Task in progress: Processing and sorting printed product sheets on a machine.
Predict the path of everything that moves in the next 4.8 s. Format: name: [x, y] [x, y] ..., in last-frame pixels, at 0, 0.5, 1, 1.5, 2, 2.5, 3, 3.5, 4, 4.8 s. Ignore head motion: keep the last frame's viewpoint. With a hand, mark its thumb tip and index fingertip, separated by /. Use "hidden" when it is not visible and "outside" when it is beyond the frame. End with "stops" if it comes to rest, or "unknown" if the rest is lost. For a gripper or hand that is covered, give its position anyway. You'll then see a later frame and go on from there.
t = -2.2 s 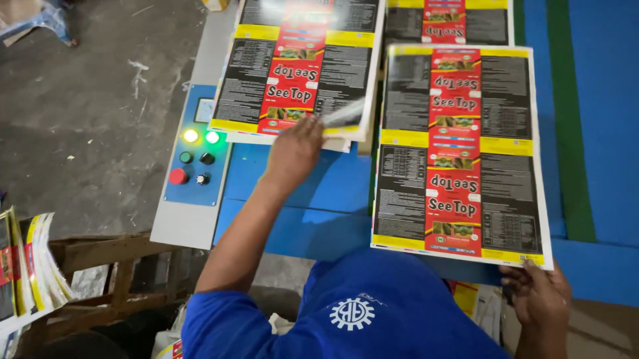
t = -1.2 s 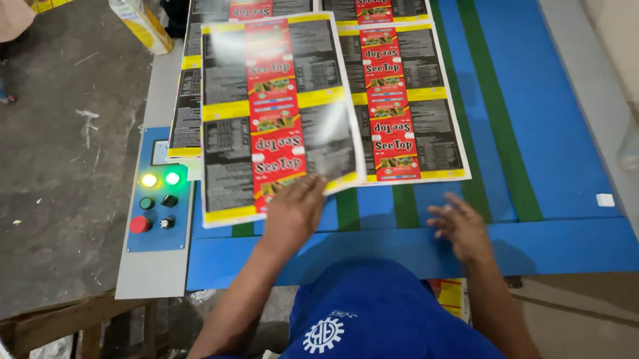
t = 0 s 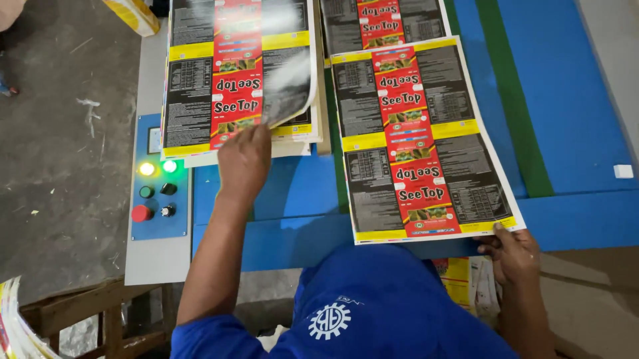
printed See Top sheet: [410, 138] [396, 114] [381, 15] [381, 15] [381, 15] [381, 15] hidden hidden hidden hidden
printed See Top sheet: [238, 55] [256, 76] [280, 99] [355, 125] [413, 133] [399, 120] [387, 21] stops
printed See Top sheet: hidden hidden [188, 53] [188, 53] [238, 51] [256, 76] [276, 99] [347, 117] [410, 128] [394, 103]
printed See Top sheet: hidden hidden hidden hidden hidden hidden [236, 50] [236, 50] [236, 50] [253, 76]
left hand: [267, 138]/[265, 135] [296, 152]/[292, 156] [340, 192]/[342, 176] [307, 158]/[305, 140] [279, 146]/[271, 128] [294, 152]/[289, 151] [328, 186]/[330, 170] [322, 165]/[320, 140] [291, 152]/[278, 129] [294, 156]/[293, 159]
right hand: [498, 226]/[493, 218] [473, 190]/[469, 186] [423, 197]/[419, 183] [455, 206]/[452, 198] [492, 225]/[488, 217] [471, 206]/[468, 204] [446, 196]/[451, 181] [445, 201]/[442, 193] [492, 226]/[490, 217] [471, 177]/[466, 173]

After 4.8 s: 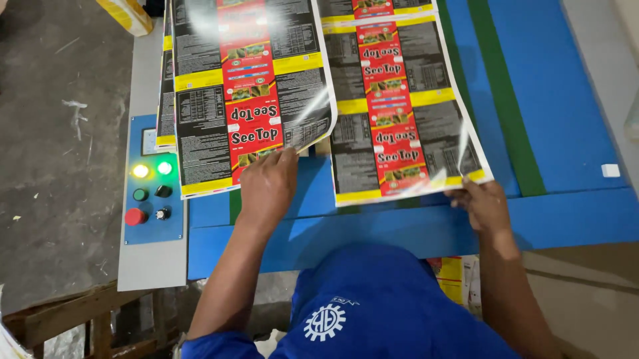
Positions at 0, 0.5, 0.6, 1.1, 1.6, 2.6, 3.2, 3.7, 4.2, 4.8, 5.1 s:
printed See Top sheet: [390, 105] [390, 63] [390, 63] [390, 63] [390, 63] hidden hidden hidden hidden hidden hidden
printed See Top sheet: [250, 77] [284, 99] [299, 106] [376, 118] [407, 139] [389, 24] [389, 24] [389, 24] [389, 24] hidden hidden
printed See Top sheet: hidden [188, 55] [188, 55] [188, 55] [235, 49] [280, 95] [368, 118] [404, 137] [391, 104] [386, 20] [386, 20]
printed See Top sheet: hidden hidden hidden hidden hidden [188, 51] [188, 51] [233, 48] [251, 64] [309, 98] [334, 105]
left hand: [291, 157]/[290, 160] [345, 195]/[349, 180] [363, 206]/[367, 187] [287, 146]/[282, 125] [273, 131]/[270, 121] [334, 196]/[339, 182] [295, 148]/[293, 130] [269, 132]/[267, 124] [291, 148]/[289, 143] [367, 200]/[372, 186] [346, 183]/[345, 164]
right hand: [466, 178]/[461, 174] [415, 202]/[411, 188] [396, 209]/[387, 194] [466, 210]/[462, 204] [487, 227]/[480, 219] [426, 200]/[425, 186] [462, 209]/[459, 200] [490, 227]/[487, 217] [472, 177]/[468, 171] [391, 195]/[383, 188] [423, 191]/[420, 185]

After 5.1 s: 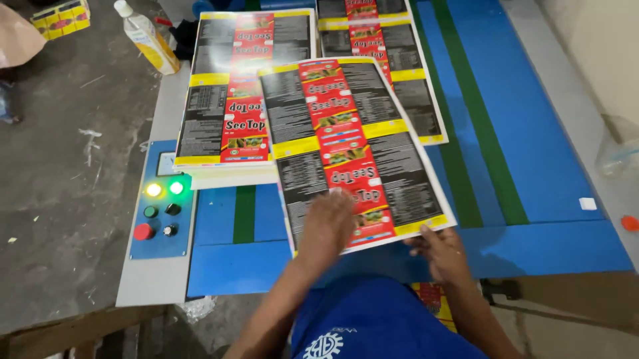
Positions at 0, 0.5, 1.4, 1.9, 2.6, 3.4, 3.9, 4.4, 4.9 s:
printed See Top sheet: [342, 145] [407, 180] [389, 146] [383, 61] [383, 61] [383, 61] hidden hidden hidden
printed See Top sheet: [245, 78] [245, 78] [297, 170] [347, 182] [414, 185] [399, 143] [414, 124] stops
printed See Top sheet: hidden hidden hidden [250, 95] [250, 95] [272, 123] [328, 152] [400, 177] [404, 212]
printed See Top sheet: hidden hidden hidden hidden hidden hidden [225, 105] [225, 105] [252, 141]
left hand: [352, 218]/[352, 199] [298, 179]/[283, 154] [306, 227]/[304, 220] [381, 264]/[385, 242] [281, 178]/[272, 160] [293, 197]/[291, 193] [383, 247]/[386, 231] [304, 189]/[283, 156] [269, 173]/[268, 176]
right hand: [424, 227]/[420, 222] [483, 274]/[480, 266] [442, 205]/[438, 204] [395, 247]/[385, 238] [481, 270]/[477, 262] [449, 201]/[445, 199] [398, 227]/[391, 219] [464, 242]/[463, 234] [480, 291]/[479, 284]

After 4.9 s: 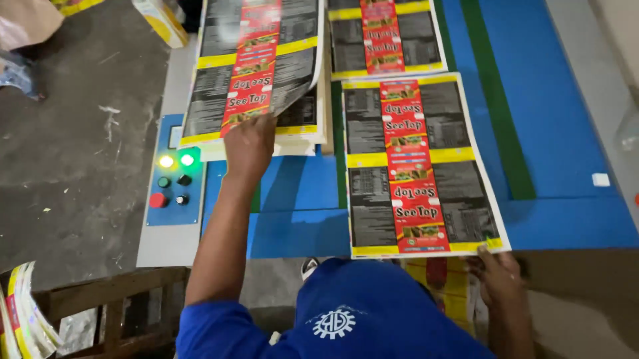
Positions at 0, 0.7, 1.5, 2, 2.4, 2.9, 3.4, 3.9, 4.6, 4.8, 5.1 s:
printed See Top sheet: [408, 160] [387, 21] [387, 21] [387, 21] [387, 21] hidden hidden hidden hidden hidden hidden
printed See Top sheet: [255, 58] [279, 96] [401, 123] [408, 153] [402, 129] [390, 29] [390, 29] [390, 29] [390, 29] hidden hidden
printed See Top sheet: hidden [196, 48] [196, 48] [259, 52] [273, 83] [296, 105] [362, 138] [404, 147] [408, 133] [422, 115] [422, 115]
printed See Top sheet: hidden hidden hidden hidden hidden [192, 26] [192, 26] [247, 38] [291, 112] [291, 119] [337, 138]
left hand: [276, 123]/[274, 126] [312, 179]/[312, 167] [300, 138]/[280, 107] [268, 124]/[266, 125] [297, 157]/[292, 162] [340, 196]/[344, 184] [303, 143]/[300, 134] [274, 130]/[266, 120] [302, 169]/[296, 171] [303, 181]/[303, 171] [360, 218]/[365, 205]
right hand: [481, 248]/[480, 242] [457, 189]/[459, 175] [469, 219]/[469, 213] [482, 243]/[480, 235] [464, 204]/[462, 202] [419, 199]/[420, 184] [448, 214]/[446, 208] [478, 242]/[479, 233] [459, 188]/[454, 187] [455, 184]/[457, 174] [404, 218]/[396, 205]

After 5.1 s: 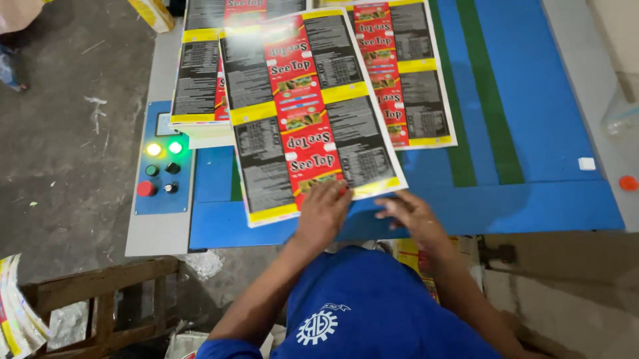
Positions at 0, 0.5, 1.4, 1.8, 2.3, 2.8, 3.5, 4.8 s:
printed See Top sheet: [300, 108] [361, 122] [385, 129] [377, 92] [368, 27] [368, 27] [368, 27] hidden
printed See Top sheet: [205, 45] [205, 45] [242, 35] [240, 73] [297, 113] [377, 125] [381, 126] [367, 9]
printed See Top sheet: hidden hidden hidden hidden [207, 46] [207, 46] [253, 63] [365, 121]
left hand: [346, 205]/[350, 191] [281, 128]/[273, 108] [276, 137]/[269, 144] [281, 156]/[278, 151] [355, 208]/[358, 192] [287, 132]/[269, 105] [280, 138]/[276, 136] [278, 119]/[265, 98]
right hand: [389, 205]/[382, 193] [443, 210]/[441, 205] [456, 216]/[454, 212] [436, 160]/[433, 158] [387, 193]/[379, 186] [459, 222]/[456, 217] [458, 213]/[458, 209] [453, 206]/[452, 200]

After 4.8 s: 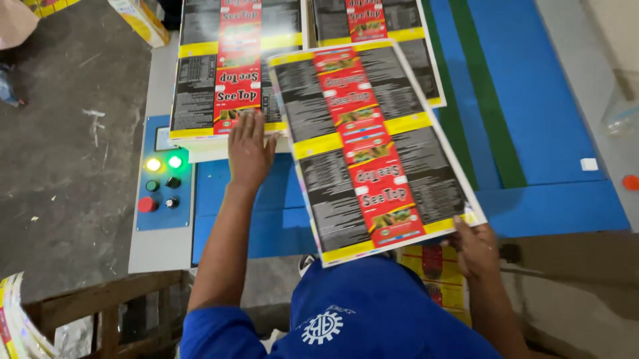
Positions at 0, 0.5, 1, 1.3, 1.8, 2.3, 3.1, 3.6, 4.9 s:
printed See Top sheet: [365, 139] [397, 150] [381, 121] [367, 29] [367, 29] [367, 29] [367, 29] hidden hidden
printed See Top sheet: [240, 48] [236, 56] [252, 89] [262, 101] [317, 132] [395, 143] [383, 122] [379, 85] [379, 85]
printed See Top sheet: hidden hidden hidden hidden [224, 61] [224, 61] [250, 90] [276, 116] [391, 151]
printed See Top sheet: hidden hidden hidden hidden hidden hidden hidden [186, 61] [245, 66]
left hand: [276, 136]/[262, 115] [251, 123]/[247, 131] [283, 170]/[279, 168] [294, 184]/[292, 173] [357, 216]/[352, 193] [283, 151]/[262, 124] [282, 160]/[277, 166] [325, 196]/[327, 180] [266, 139]/[263, 143]
right hand: [456, 219]/[455, 213] [479, 233]/[476, 226] [451, 190]/[449, 184] [447, 191]/[456, 179] [406, 208]/[400, 202] [469, 236]/[467, 230] [448, 197]/[444, 192] [414, 202]/[414, 189] [472, 235]/[468, 227]

